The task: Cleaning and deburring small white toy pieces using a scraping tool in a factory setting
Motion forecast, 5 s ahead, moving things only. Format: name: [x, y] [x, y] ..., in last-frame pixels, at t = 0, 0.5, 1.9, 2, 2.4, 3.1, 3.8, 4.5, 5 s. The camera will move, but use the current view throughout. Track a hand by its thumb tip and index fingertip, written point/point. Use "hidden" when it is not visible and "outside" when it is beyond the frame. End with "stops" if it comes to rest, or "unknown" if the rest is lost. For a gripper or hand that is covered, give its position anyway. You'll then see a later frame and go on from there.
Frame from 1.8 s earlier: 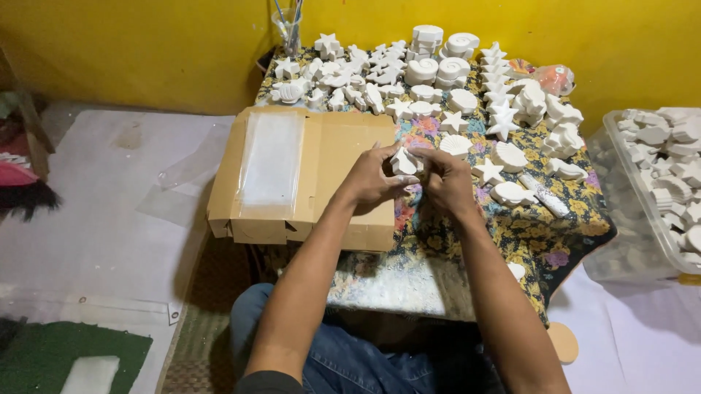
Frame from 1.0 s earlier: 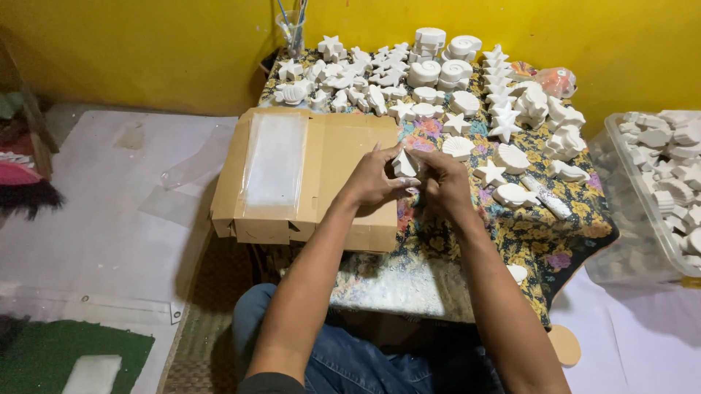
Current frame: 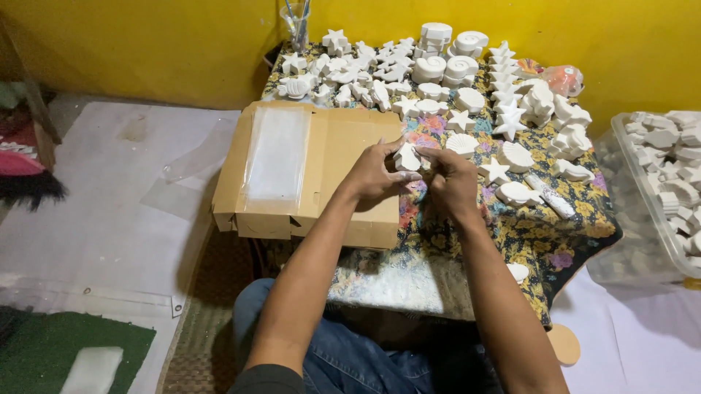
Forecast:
right hand: [431, 172]/[422, 154] [425, 172]/[414, 153] [435, 183]/[411, 166] [431, 179]/[413, 160] [432, 177]/[415, 155] [427, 177]/[411, 158] [426, 173]/[413, 152] [443, 176]/[419, 151] [437, 173]/[414, 153]

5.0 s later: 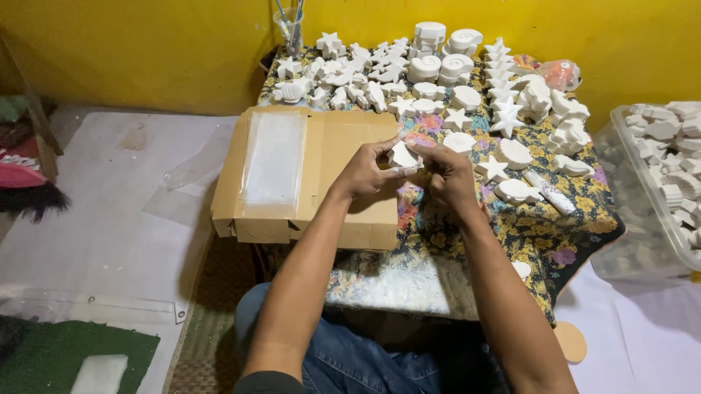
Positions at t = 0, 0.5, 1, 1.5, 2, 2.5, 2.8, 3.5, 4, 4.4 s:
right hand: [436, 171]/[412, 152] [429, 174]/[404, 153] [427, 176]/[407, 161] [423, 189]/[411, 166] [436, 180]/[413, 164] [427, 179]/[407, 156] [433, 173]/[411, 151] [419, 168]/[408, 149] [415, 176]/[407, 154] [412, 181]/[405, 154]

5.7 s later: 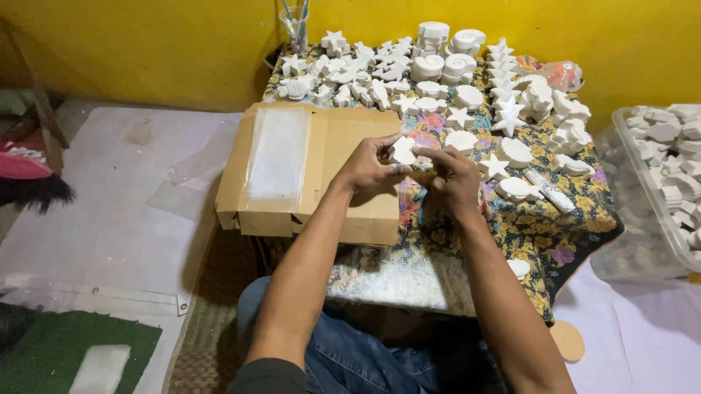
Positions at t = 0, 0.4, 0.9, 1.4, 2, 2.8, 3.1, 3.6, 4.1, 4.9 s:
right hand: [428, 176]/[418, 152] [428, 186]/[417, 151] [420, 176]/[410, 158] [446, 177]/[420, 161] [434, 169]/[410, 155] [438, 173]/[412, 158] [439, 170]/[413, 153] [441, 170]/[416, 161] [432, 167]/[409, 158] [435, 170]/[412, 160]

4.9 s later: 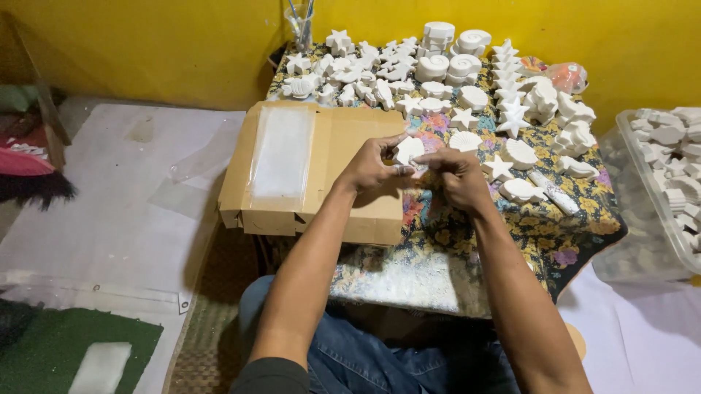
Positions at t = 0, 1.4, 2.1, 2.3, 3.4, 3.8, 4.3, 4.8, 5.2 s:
small metal scraping knife: [421, 169] [425, 164] [428, 158] [422, 169] [425, 164] [421, 163] [424, 168] [445, 135] [456, 141]
right hand: [439, 169]/[416, 159] [442, 166]/[421, 152] [443, 161]/[422, 143] [444, 167]/[421, 155] [443, 170]/[420, 156] [442, 175]/[415, 154] [451, 178]/[423, 161] [453, 148]/[443, 125] [439, 149]/[447, 133]

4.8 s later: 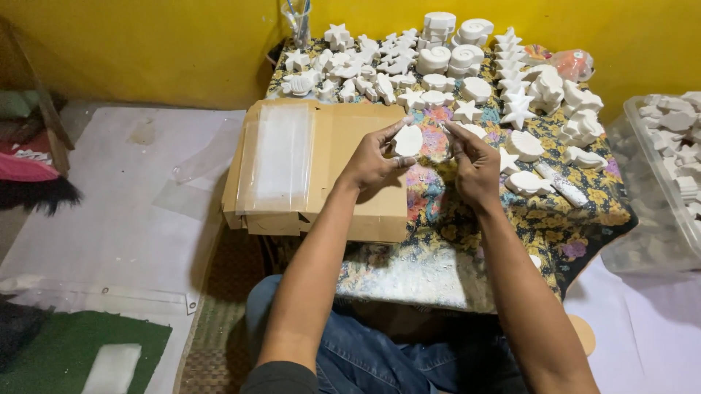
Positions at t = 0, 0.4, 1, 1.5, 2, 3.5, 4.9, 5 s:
white shell-shaped plaster piece: [407, 140] [404, 141] [395, 135] [389, 135] [390, 134] [405, 134] [412, 146] [412, 146]
small metal scraping knife: [448, 131] [458, 138] [453, 143] [455, 143] [454, 143] [455, 147] [474, 144] [469, 141]
left hand: [417, 167]/[407, 118] [412, 168]/[408, 120] [401, 135]/[400, 119] [384, 118]/[395, 117] [378, 111]/[397, 113] [401, 136]/[403, 122] [416, 172]/[403, 112] [417, 174]/[405, 113]
right hand: [456, 144]/[446, 122] [442, 146]/[449, 129] [441, 142]/[438, 142] [444, 141]/[440, 142] [443, 142]/[440, 147] [443, 149]/[443, 155] [459, 152]/[469, 114] [457, 149]/[471, 107]

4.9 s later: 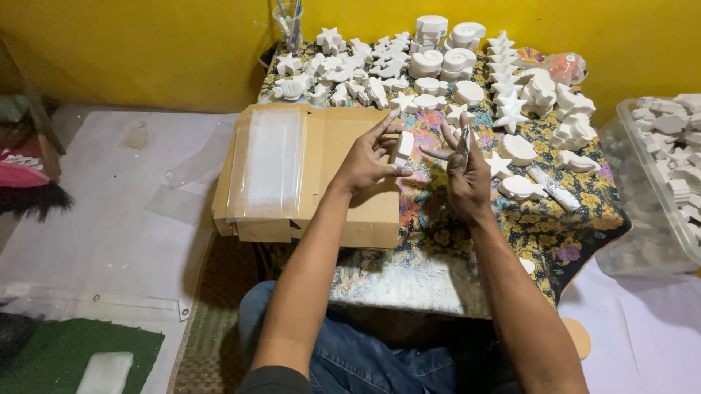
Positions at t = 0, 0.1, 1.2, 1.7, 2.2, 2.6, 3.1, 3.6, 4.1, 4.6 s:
white shell-shaped plaster piece: [404, 148] [404, 148] [405, 151] [405, 157] [404, 150] [404, 144] [400, 140] [397, 137] [393, 136] [389, 137]
small metal scraping knife: [464, 144] [460, 142] [450, 141] [450, 144] [455, 142] [454, 142] [450, 144] [439, 141] [427, 152] [427, 146]
left hand: [408, 174]/[394, 114] [409, 176]/[396, 114] [407, 179]/[403, 119] [406, 182]/[405, 123] [404, 174]/[401, 121] [400, 151]/[403, 120] [382, 123]/[405, 140] [381, 119]/[407, 143] [371, 118]/[403, 139] [371, 123]/[394, 134]
right hand: [450, 153]/[458, 114] [448, 150]/[460, 107] [447, 156]/[459, 121] [439, 156]/[445, 119] [446, 151]/[452, 114] [447, 152]/[451, 114] [442, 154]/[451, 112] [436, 154]/[448, 112] [420, 161]/[430, 118] [425, 157]/[434, 119]

